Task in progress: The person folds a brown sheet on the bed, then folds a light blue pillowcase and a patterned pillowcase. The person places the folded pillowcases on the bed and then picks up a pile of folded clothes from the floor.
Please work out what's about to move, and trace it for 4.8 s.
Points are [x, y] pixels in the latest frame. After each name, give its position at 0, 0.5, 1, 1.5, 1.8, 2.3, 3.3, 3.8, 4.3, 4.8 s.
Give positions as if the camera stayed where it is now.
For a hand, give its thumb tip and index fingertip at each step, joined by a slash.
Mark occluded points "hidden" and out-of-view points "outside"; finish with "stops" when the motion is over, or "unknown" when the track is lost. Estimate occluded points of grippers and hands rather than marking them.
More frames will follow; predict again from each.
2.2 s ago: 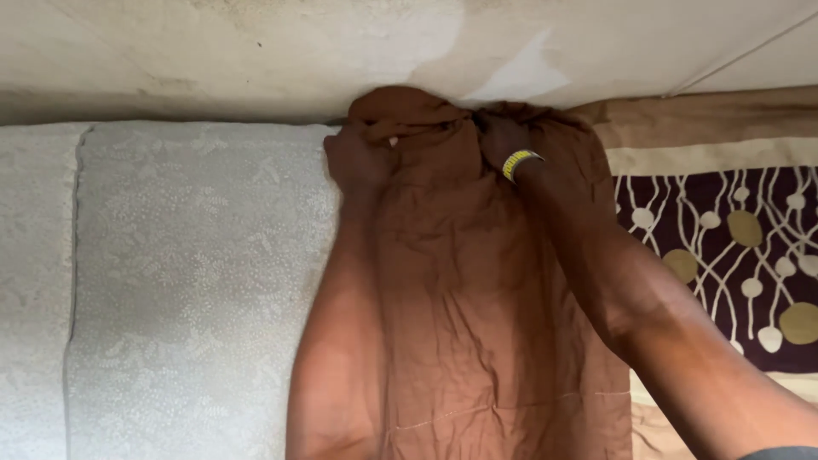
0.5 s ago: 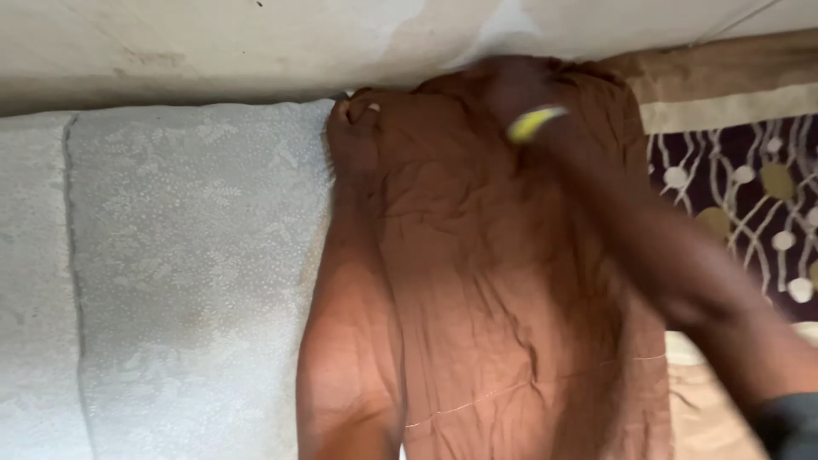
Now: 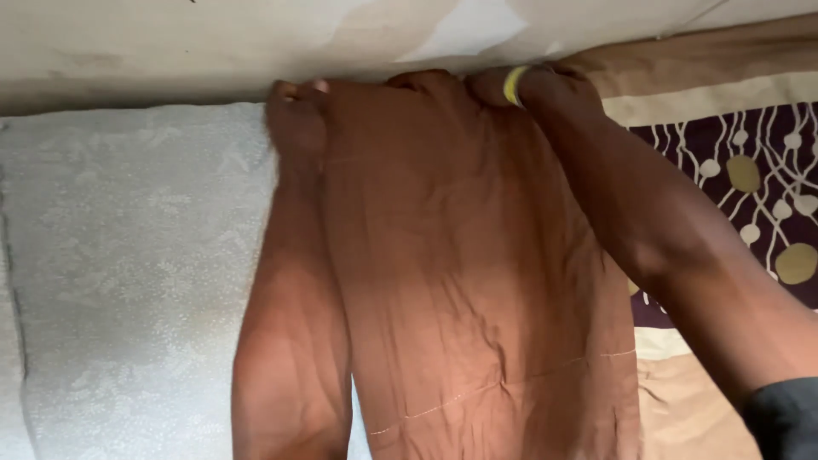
brown patterned comforter: [537, 294] [554, 282] [547, 275] [535, 309] [461, 316] [461, 316] [461, 316] [461, 316] [461, 316] outside
left hand: [319, 83]/[316, 99] [430, 80]/[408, 67] [413, 76]/[385, 59] [404, 93]/[372, 62] [400, 196]/[366, 154] [499, 423]/[439, 373] [512, 401]/[462, 348] [491, 418]/[494, 409] outside outside
right hand: [483, 67]/[479, 73] [460, 41]/[442, 44] [493, 51]/[498, 60] [512, 130]/[524, 93] [624, 215]/[645, 183] [775, 415]/[812, 387] [783, 443]/outside [766, 424]/[807, 417] outside outside

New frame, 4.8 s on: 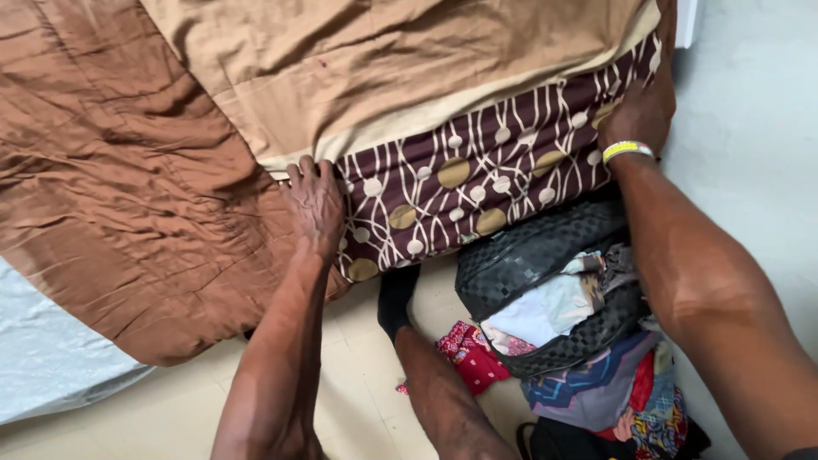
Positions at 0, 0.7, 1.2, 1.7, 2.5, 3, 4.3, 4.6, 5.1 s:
brown patterned comforter: [307, 89] [313, 78] [321, 98] [318, 114] [352, 151] [288, 194] [335, 159] [336, 161] [297, 85]
left hand: [325, 179]/[320, 167] [392, 181]/[374, 172] [424, 185]/[427, 178] [444, 238]/[440, 224] [383, 348]/[381, 334] [275, 419]/[275, 411] [166, 349]/[160, 348] [165, 352]/[159, 352] [163, 356]/[156, 353]
right hand: [618, 105]/[637, 87] [688, 126]/[693, 122] [689, 169]/[693, 168] [640, 179]/[646, 161] [499, 246]/[513, 236] [377, 326]/[391, 311] [395, 258]/[400, 262] [390, 269]/[398, 267] [259, 333]/[274, 322]

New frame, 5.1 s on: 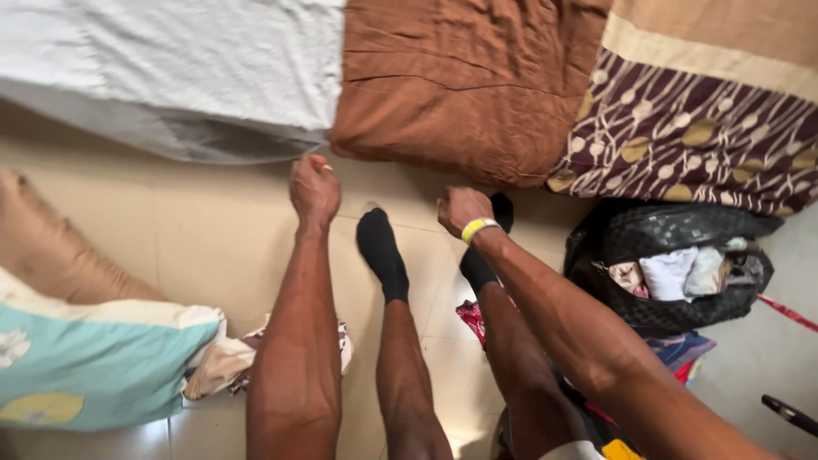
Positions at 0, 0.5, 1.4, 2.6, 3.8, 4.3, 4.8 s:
white bed sheet: [179, 64] [179, 64] [179, 64] outside outside outside outside
left hand: [326, 169]/[319, 161] [235, 179]/[238, 178] [101, 122]/[111, 126] [39, 27]/[68, 7] outside/[11, 32] outside outside
right hand: [441, 202]/[450, 201] [331, 142]/[343, 140] [173, 110]/[189, 117] [223, 83]/[216, 75] [245, 114]/[239, 118] [22, 65]/[37, 57] [13, 68]/[32, 71]

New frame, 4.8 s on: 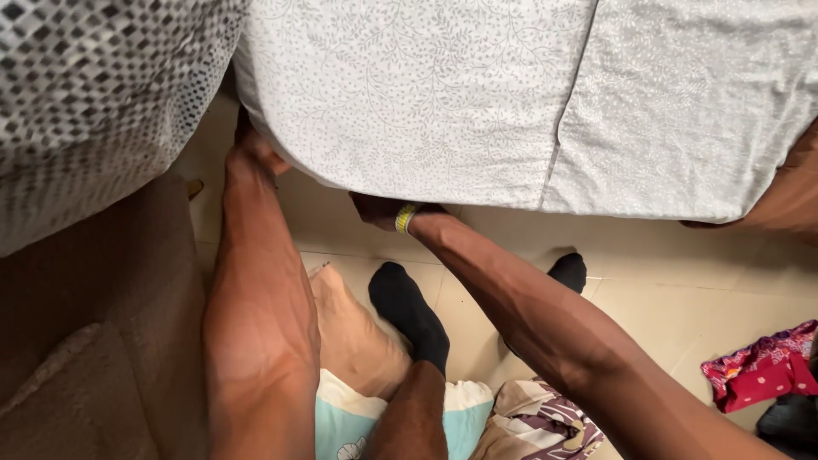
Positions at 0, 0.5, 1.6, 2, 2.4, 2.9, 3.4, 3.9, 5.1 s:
white bed sheet: [511, 102] [525, 74] outside outside outside outside outside hidden hidden
left hand: [260, 115]/[284, 102] [298, 164]/[318, 149] [237, 129]/[238, 142] [260, 84]/[228, 91] [289, 127]/[267, 127] [467, 175]/[463, 177] [501, 279]/[490, 260] unknown
right hand: [356, 195]/[362, 192] [366, 230]/[373, 213] [545, 167]/[547, 163] [576, 143]/[588, 125] [588, 200]/[589, 178] [615, 242]/[611, 215] [638, 311]/[638, 279] unknown

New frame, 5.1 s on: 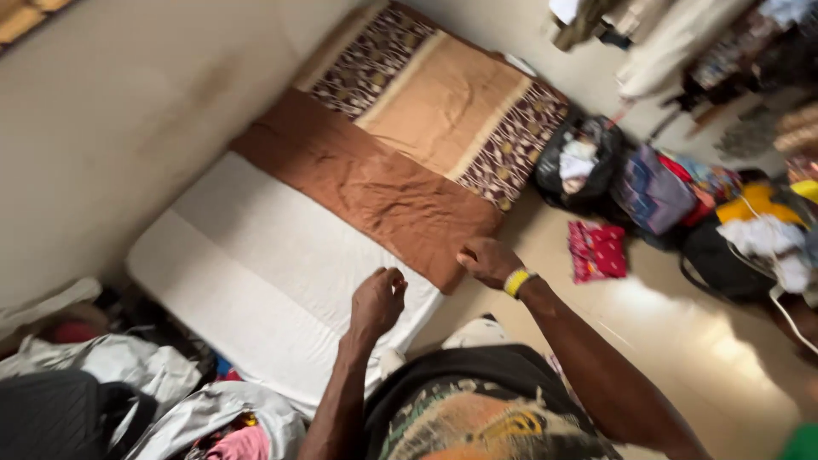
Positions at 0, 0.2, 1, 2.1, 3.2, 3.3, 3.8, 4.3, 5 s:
light blue pillowcase: [390, 449] [390, 449] [390, 449] [390, 449] [390, 449] [390, 449] [390, 449] outside outside
left hand: [402, 282]/[398, 282] [438, 259]/[436, 257] [613, 300]/[609, 299] [645, 392]/[654, 398] outside outside [354, 445]/outside [361, 438]/[360, 449] [357, 442]/[354, 447]
right hand: [459, 257]/[464, 256] [484, 241]/[488, 245] [660, 303]/[672, 317] [578, 356]/[575, 350] [369, 451]/[361, 445] [364, 453]/[352, 445] [348, 439]/[332, 424] [338, 440]/[334, 443] [336, 452]/[330, 451]

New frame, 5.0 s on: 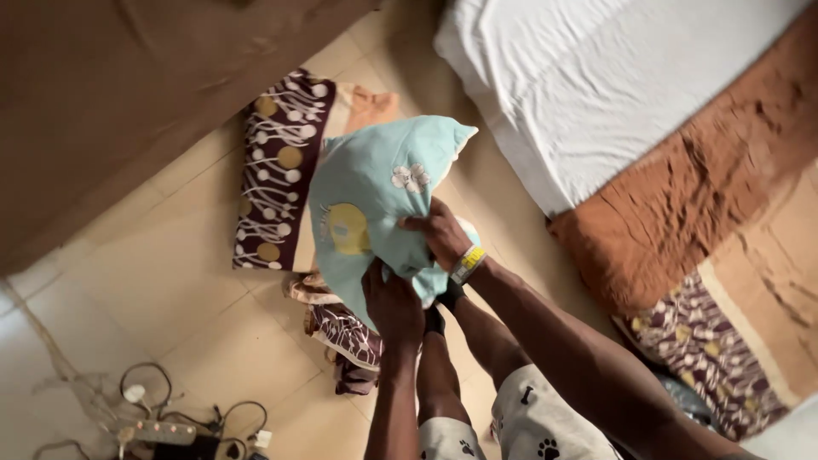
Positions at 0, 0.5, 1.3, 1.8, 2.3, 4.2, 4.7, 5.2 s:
light blue pillowcase: [377, 204] [653, 360] [637, 369] outside outside hidden [519, 302] [709, 374]
bare grey-brown pillow: hidden [504, 361] [545, 391] [567, 426] outside hidden hidden [783, 290]
left hand: [407, 271]/[393, 256] [431, 282]/[441, 279] [500, 330]/[517, 329] [556, 368]/[557, 378] [507, 345]/[496, 356] unknown
right hand: [404, 223]/[400, 204] [545, 288]/[522, 257] [510, 409]/[538, 381] [542, 436]/[542, 434] outside unknown

